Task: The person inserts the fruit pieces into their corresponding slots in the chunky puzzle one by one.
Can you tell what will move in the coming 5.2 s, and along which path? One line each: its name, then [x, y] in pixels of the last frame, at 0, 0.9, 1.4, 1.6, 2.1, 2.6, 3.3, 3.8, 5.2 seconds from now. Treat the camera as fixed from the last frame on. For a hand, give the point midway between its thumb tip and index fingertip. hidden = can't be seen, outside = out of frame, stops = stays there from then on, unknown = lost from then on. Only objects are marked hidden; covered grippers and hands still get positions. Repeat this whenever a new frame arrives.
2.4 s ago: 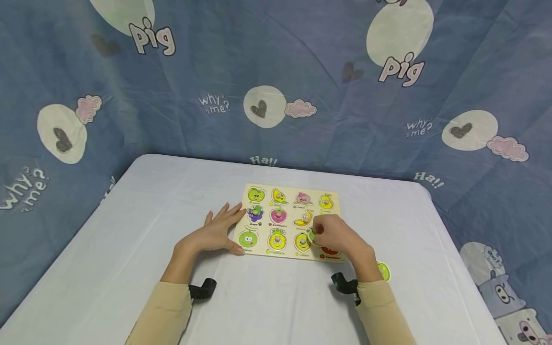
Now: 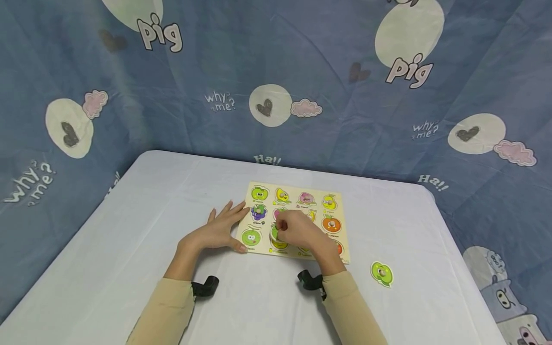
round green melon puzzle piece: [277, 234] [264, 234] [258, 236] [255, 237] stops
right hand: [272, 233] [258, 232] [253, 235] [250, 235] [247, 235] [243, 235] [243, 235] [246, 234] [278, 230]

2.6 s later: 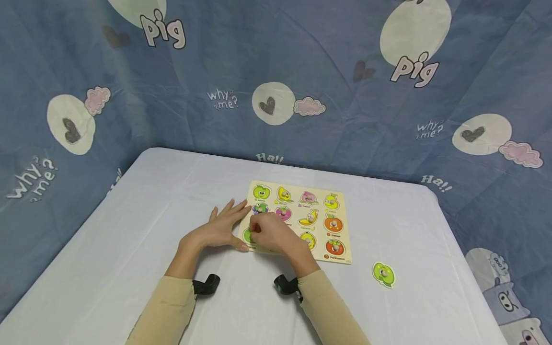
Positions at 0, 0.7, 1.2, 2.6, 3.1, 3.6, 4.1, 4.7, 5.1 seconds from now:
right hand: [244, 234] [244, 234] [247, 233] [280, 230] [294, 229] [307, 232] [323, 236] [342, 238] [356, 250]

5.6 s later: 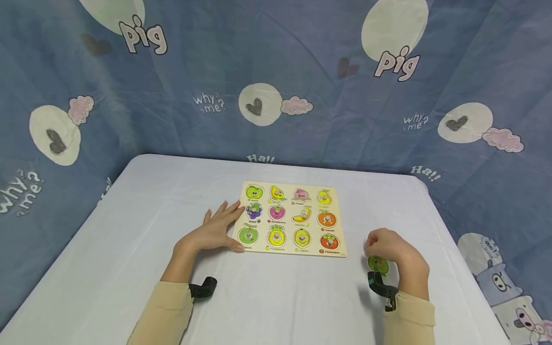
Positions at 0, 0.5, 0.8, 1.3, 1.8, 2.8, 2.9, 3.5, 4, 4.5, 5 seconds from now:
green apple puzzle piece: [378, 265] [378, 265] [378, 264] [373, 260] [370, 253] [354, 241] [352, 240] [347, 234] [339, 231] [326, 226] [313, 222]
right hand: [362, 253] [370, 260] [371, 263] [367, 260] [363, 253] [348, 241] [346, 240] [339, 234] [333, 231] [321, 226] [309, 221]

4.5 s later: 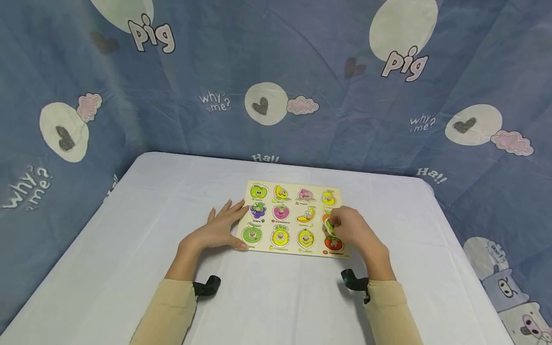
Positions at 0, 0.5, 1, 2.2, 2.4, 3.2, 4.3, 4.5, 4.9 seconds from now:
green apple puzzle piece: [330, 227] [317, 222] [309, 221] [295, 214] [293, 214] [284, 206] [273, 201] [272, 201] [269, 201]
right hand: [326, 227] [314, 222] [305, 221] [292, 213] [290, 214] [281, 206] [267, 203] stops

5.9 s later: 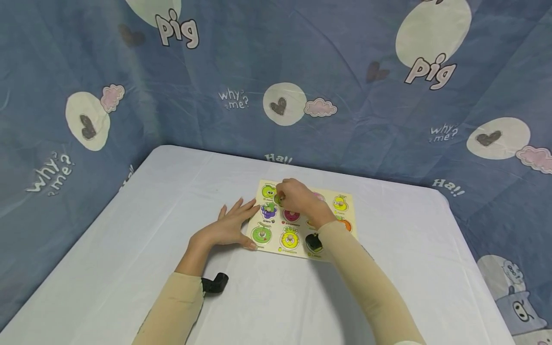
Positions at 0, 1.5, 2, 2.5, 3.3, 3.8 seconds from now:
green apple puzzle piece: [279, 199] [272, 193] stops
right hand: [271, 200] [266, 190] stops

